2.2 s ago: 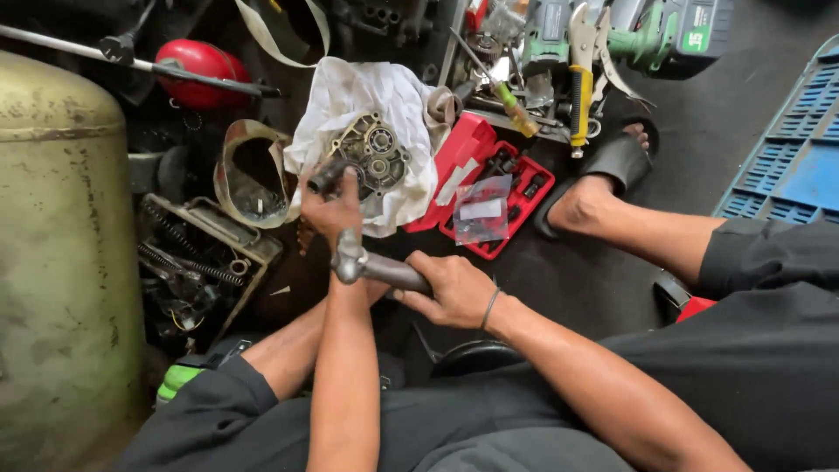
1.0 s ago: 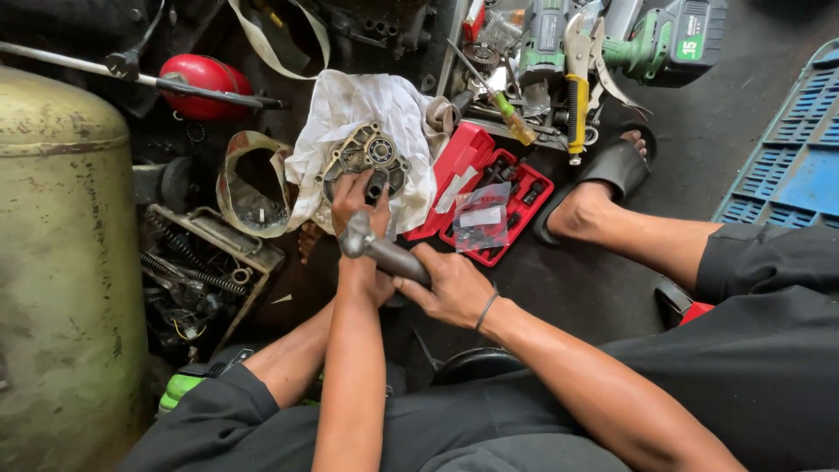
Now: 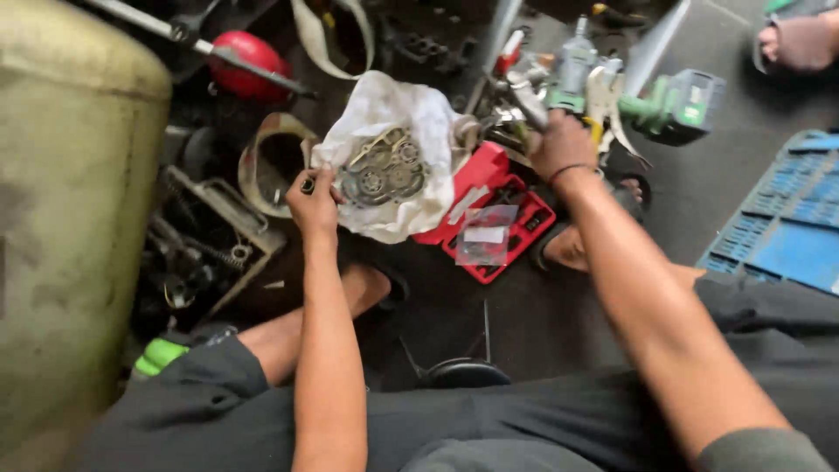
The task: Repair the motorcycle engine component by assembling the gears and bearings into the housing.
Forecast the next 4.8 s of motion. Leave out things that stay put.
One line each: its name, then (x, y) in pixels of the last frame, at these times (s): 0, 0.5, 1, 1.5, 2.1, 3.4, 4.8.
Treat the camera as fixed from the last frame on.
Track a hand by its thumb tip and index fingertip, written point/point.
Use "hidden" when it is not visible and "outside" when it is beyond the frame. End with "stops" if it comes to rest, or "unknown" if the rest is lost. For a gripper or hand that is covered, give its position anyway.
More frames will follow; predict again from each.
ball-peen hammer with metal handle: (532, 108) (532, 115) (543, 144) stops
dark deep socket: (308, 185) (339, 192) (347, 183) (312, 234) (378, 417) (327, 364) (370, 441)
aluminium gearbox housing with bearings: (383, 168) (383, 168) (389, 164) (368, 203) (434, 330) (414, 333) (418, 361)
left hand: (333, 172)/(335, 179) (353, 188)/(346, 192) (354, 181)/(353, 191) (326, 238)/(301, 245) (416, 397)/(388, 406) (386, 352)/(356, 360) outside/(385, 318)
right hand: (532, 137)/(550, 131) (491, 134)/(500, 120) (410, 147)/(430, 146) (411, 154)/(406, 157) (481, 272)/(438, 258) (475, 319)/(460, 299) (440, 374)/(431, 318)

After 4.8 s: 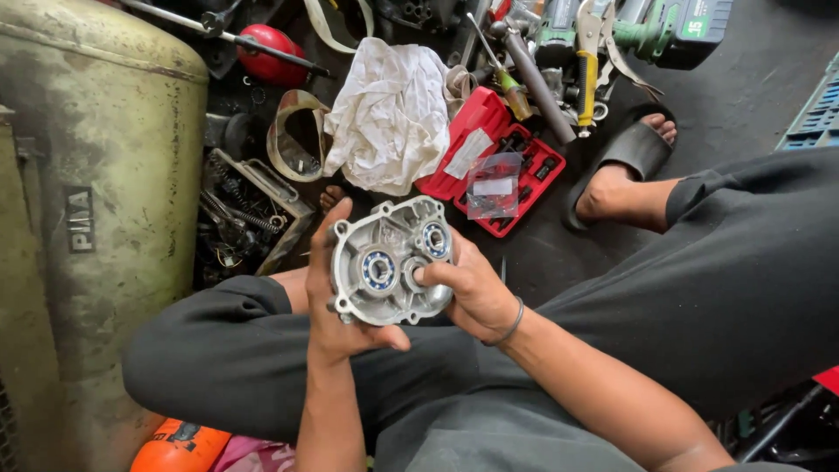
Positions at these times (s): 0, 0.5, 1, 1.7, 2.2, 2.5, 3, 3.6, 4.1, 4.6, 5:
dark deep socket: (336, 307) (341, 298) (328, 303) (359, 234) (394, 126) (397, 119) (401, 101) (388, 124) (392, 135) (487, 85) hidden
aluminium gearbox housing with bearings: (392, 261) (393, 274) (377, 283) (433, 230) (471, 186) (477, 184) (474, 179) (423, 189) (347, 159) (378, 141) (391, 137)
left hand: (407, 348)/(345, 208) (432, 340)/(374, 227) (410, 342)/(367, 235) (408, 269)/(382, 175) (398, 137)/(388, 123) (390, 106)/(379, 82) (424, 106)/(421, 87) (431, 231)/(394, 159) (376, 196)/(317, 146) (394, 182)/(348, 120) (407, 169)/(364, 118)
right hand: (412, 271)/(405, 226) (411, 281)/(399, 244) (386, 298)/(390, 257) (442, 235)/(437, 199) (487, 189)/(505, 165) (487, 189)/(502, 169) (488, 183)/(508, 165) (436, 192)/(446, 163) (405, 129)/(395, 119) (473, 103)/(482, 92) (530, 16)/(542, 14)

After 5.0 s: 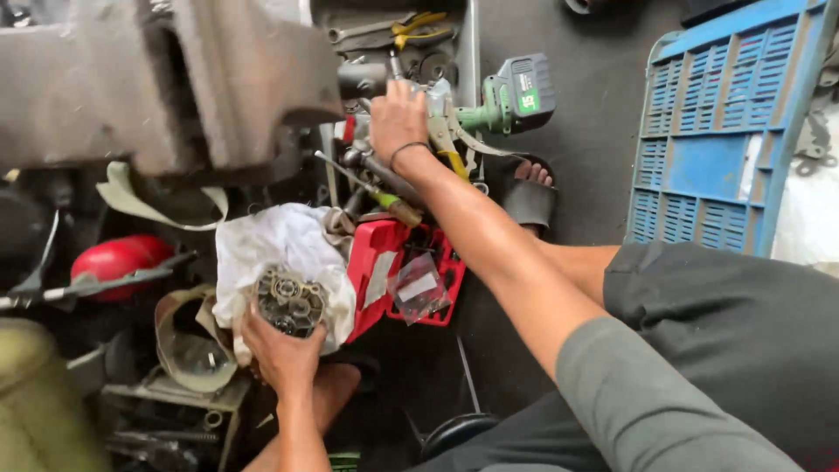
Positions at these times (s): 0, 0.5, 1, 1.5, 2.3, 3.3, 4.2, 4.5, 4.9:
aluminium gearbox housing with bearings: (290, 302) (292, 297) (290, 299) (288, 301) (288, 300) (282, 297) (276, 335) (282, 318) (284, 313)
left hand: (321, 323)/(252, 299) (323, 320)/(252, 297) (327, 327)/(253, 298) (325, 326)/(250, 300) (330, 328)/(250, 305) (313, 327)/(256, 303) (303, 383)/(282, 361) (310, 348)/(294, 330) (313, 340)/(299, 323)
right hand: (374, 120)/(384, 112) (386, 130)/(383, 123) (356, 173)/(343, 158) (372, 140)/(367, 137) (370, 157)/(374, 149) (347, 207)/(343, 200) (363, 180)/(371, 191) (348, 181)/(362, 175) (399, 103)/(397, 112)

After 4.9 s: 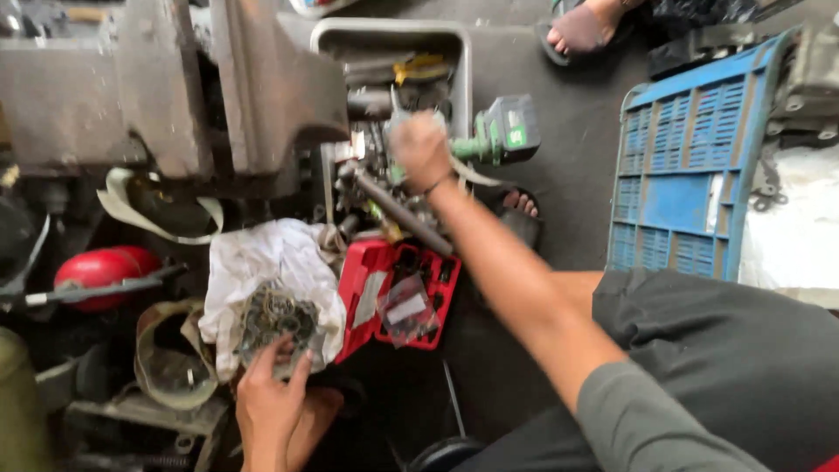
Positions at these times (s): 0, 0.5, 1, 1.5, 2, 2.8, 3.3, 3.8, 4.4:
yellow-handled locking pliers: (461, 170) (461, 170) (445, 173) (462, 147) (468, 71) (405, 90) stops
green cordless impact wrench: (467, 144) (467, 144) (467, 144) (467, 144) (457, 140) (441, 109) (385, 103) (377, 108) (376, 98)
left hand: (306, 357)/(293, 339) (317, 353)/(305, 336) (374, 332)/(363, 314) (424, 192)/(415, 179) (458, 156)/(467, 144) (440, 153)/(440, 119) (410, 155)/(387, 144) (405, 162)/(382, 143) (402, 133)/(380, 130)
right hand: (401, 131)/(399, 139) (437, 115)/(437, 108) (424, 191)/(441, 129) (448, 164)/(461, 111) (430, 66)/(449, 63) unknown

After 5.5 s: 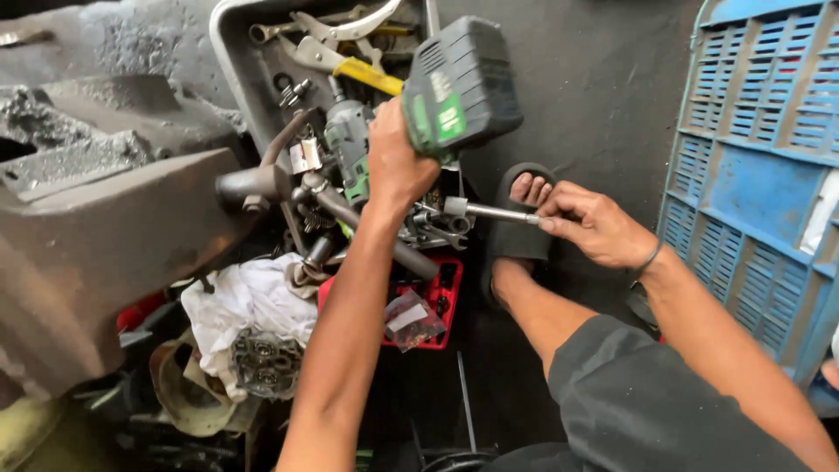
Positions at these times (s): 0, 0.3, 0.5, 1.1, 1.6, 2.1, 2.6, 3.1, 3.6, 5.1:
aluminium gearbox housing with bearings: (267, 363) (267, 363) (267, 363) (267, 363) (267, 363) (267, 363) (267, 363) (267, 363) (273, 347) (288, 467)
steel shaft with helical gear: (494, 212) (492, 218) (484, 222) (406, 351) outside outside outside outside (376, 456) outside
left hand: (426, 152)/(419, 102) (433, 156)/(435, 120) (429, 162)/(429, 123) (376, 360)/(419, 350) outside outside outside outside (315, 363)/(242, 354) outside/(236, 462)
right hand: (541, 220)/(541, 224) (543, 226)/(542, 233) (537, 229)/(535, 238) (470, 368)/(468, 347) outside outside outside outside outside/(414, 451) outside

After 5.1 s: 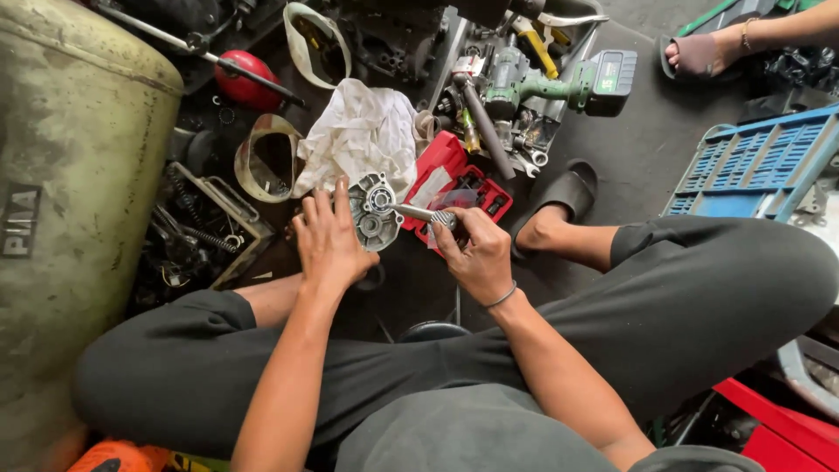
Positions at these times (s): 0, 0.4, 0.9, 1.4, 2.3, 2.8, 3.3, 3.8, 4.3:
aluminium gearbox housing with bearings: (366, 214) (378, 218) (394, 221) (398, 220) (411, 221) (419, 227) (416, 227) (425, 215) (478, 283)
steel shaft with helical gear: (422, 214) (432, 221) (430, 217) (426, 220) (434, 218) (430, 206) (423, 202) (429, 197) (428, 239)
left hand: (367, 257)/(341, 178) (376, 260)/(352, 182) (382, 260)/(370, 182) (384, 258)/(372, 182) (386, 234)/(403, 191) (396, 242)/(404, 202) (391, 242)/(401, 207) (419, 242)/(402, 189) (405, 260)/(393, 218)
right hand: (437, 221)/(444, 211) (449, 228)/(454, 219) (441, 227)/(447, 212) (434, 231)/(439, 214) (432, 235)/(444, 216) (445, 250)/(456, 195) (439, 250)/(450, 198) (454, 210)/(442, 188) (490, 229)/(439, 229)

